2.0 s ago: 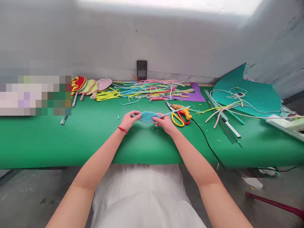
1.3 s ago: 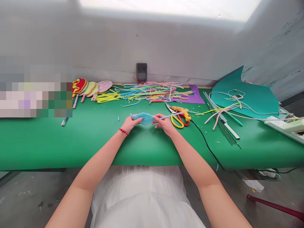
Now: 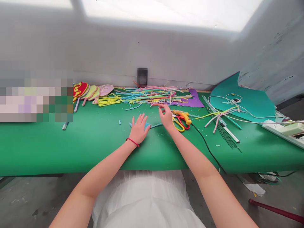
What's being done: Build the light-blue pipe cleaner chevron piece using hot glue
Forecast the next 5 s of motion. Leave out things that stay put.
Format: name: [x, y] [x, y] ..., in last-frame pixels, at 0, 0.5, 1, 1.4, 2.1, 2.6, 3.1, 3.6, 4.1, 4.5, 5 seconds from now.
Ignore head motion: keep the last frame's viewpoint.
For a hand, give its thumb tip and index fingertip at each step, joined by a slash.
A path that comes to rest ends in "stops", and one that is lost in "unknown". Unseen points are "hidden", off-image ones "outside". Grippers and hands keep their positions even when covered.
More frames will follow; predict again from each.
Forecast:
light-blue pipe cleaner: hidden hidden hidden hidden hidden hidden [134, 88] [165, 112] [175, 121] [171, 120] [166, 116]
left hand: [151, 126]/[149, 117] [136, 115]/[140, 114] [137, 98]/[139, 98] [133, 98]/[136, 100] [117, 98]/[120, 101] [98, 98]/[101, 99] [130, 100]/[133, 101] [145, 121]/[147, 122] [134, 118]/[137, 109] [144, 122]/[146, 121] [137, 116]/[136, 112]
right hand: [160, 109]/[158, 105] [144, 98]/[142, 97] [145, 98]/[145, 98] [147, 98]/[147, 99] [152, 100]/[150, 99] [153, 100]/[151, 98] [140, 102]/[139, 109] [155, 116]/[153, 116] [162, 112]/[157, 118] [156, 116]/[152, 121] [159, 114]/[157, 116]

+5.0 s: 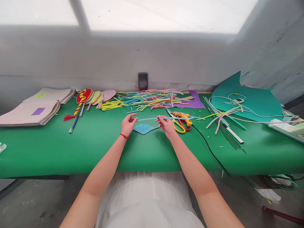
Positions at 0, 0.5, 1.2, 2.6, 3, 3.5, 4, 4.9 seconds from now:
light-blue pipe cleaner chevron piece: [143, 129] [145, 129] [146, 130] [146, 130] [146, 130] [146, 130] [147, 126] [145, 118]
left hand: [138, 119]/[137, 115] [141, 126]/[141, 125] [141, 126]/[142, 125] [144, 120]/[144, 121] [145, 123]/[144, 124] [141, 131]/[139, 129] [144, 125]/[139, 125] [140, 119]/[136, 119]
right hand: [159, 117]/[157, 119] [161, 115]/[160, 117] [161, 116]/[160, 118] [156, 119]/[154, 122] [161, 115]/[158, 119] [163, 114]/[161, 118] [165, 113]/[162, 118] [154, 120]/[156, 123]

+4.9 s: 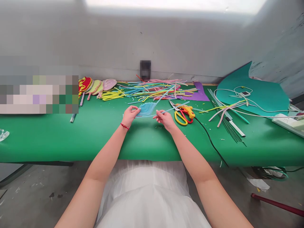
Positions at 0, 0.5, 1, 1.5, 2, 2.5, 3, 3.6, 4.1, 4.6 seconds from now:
light-blue pipe cleaner chevron piece: [147, 109] [148, 110] [149, 110] [149, 109] [151, 108] [154, 106] [153, 107] [152, 108] stops
left hand: [142, 109]/[138, 110] [144, 110]/[140, 111] [145, 110]/[140, 111] [144, 109]/[139, 110] [140, 105]/[142, 108] [148, 112]/[147, 111] [146, 111]/[144, 112] [145, 109]/[144, 111] stops
right hand: [157, 111]/[158, 114] [154, 112]/[154, 115] [152, 114]/[153, 115] [152, 114]/[153, 115] [155, 112]/[157, 112] [157, 110]/[159, 111] [155, 112]/[158, 113] [153, 114]/[156, 115] [152, 114]/[154, 114] [151, 115]/[152, 114]

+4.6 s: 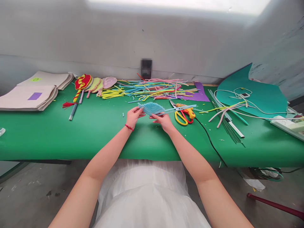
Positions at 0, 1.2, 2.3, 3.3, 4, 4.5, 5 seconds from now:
light-blue pipe cleaner chevron piece: [152, 108] [150, 118] [149, 122] [149, 122] [150, 122] [153, 122] [153, 122]
light-blue pipe cleaner: [168, 111] [159, 124] [160, 127] [168, 118] [167, 121] [164, 122] [165, 129]
left hand: [145, 108]/[144, 108] [143, 115]/[141, 112] [141, 129]/[141, 126] [136, 121]/[138, 120] [146, 125]/[148, 117] [149, 127]/[150, 121] [135, 112]/[141, 109]
right hand: [151, 115]/[152, 114] [154, 125]/[157, 128] [155, 127]/[156, 129] [167, 120]/[167, 121] [166, 121]/[166, 122] [164, 122]/[163, 123] [158, 127]/[158, 129]

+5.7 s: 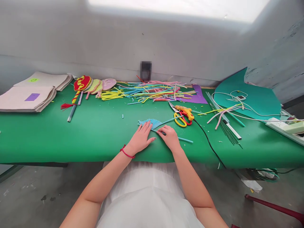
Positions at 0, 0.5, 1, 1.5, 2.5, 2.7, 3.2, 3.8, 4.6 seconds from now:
light-blue pipe cleaner: [165, 134] [165, 135] [166, 135] [166, 135] [166, 135] [166, 135] [166, 132] [163, 122] [164, 123]
right hand: [157, 131]/[158, 133] [157, 131]/[157, 132] [159, 131]/[159, 133] [159, 132]/[158, 134] [158, 132]/[158, 132] [156, 130]/[156, 131] [156, 130]/[154, 131] [154, 128]/[154, 131] [165, 125]/[161, 124]

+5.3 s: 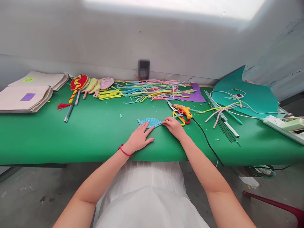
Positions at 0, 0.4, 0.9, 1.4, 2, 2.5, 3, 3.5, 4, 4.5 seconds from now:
light-blue pipe cleaner chevron piece: [151, 122] [151, 122] [151, 122] [151, 122] [151, 122] [151, 122] [152, 123] [149, 110] [146, 109] [146, 109]
yellow-orange hot glue gun: [185, 110] [185, 110] [185, 110] [191, 106] [197, 101] [190, 103] [176, 108] [181, 107] [165, 112] [163, 113]
left hand: [155, 139]/[154, 127] [154, 139]/[154, 128] [154, 139]/[154, 128] [155, 139]/[155, 128] [155, 139]/[155, 128] [142, 117]/[141, 115] [146, 124]/[145, 121] [144, 113]/[144, 110] [145, 113]/[145, 111] [146, 113]/[146, 111]
right hand: [163, 123]/[161, 125] [164, 122]/[162, 123] [180, 112]/[179, 112] unknown

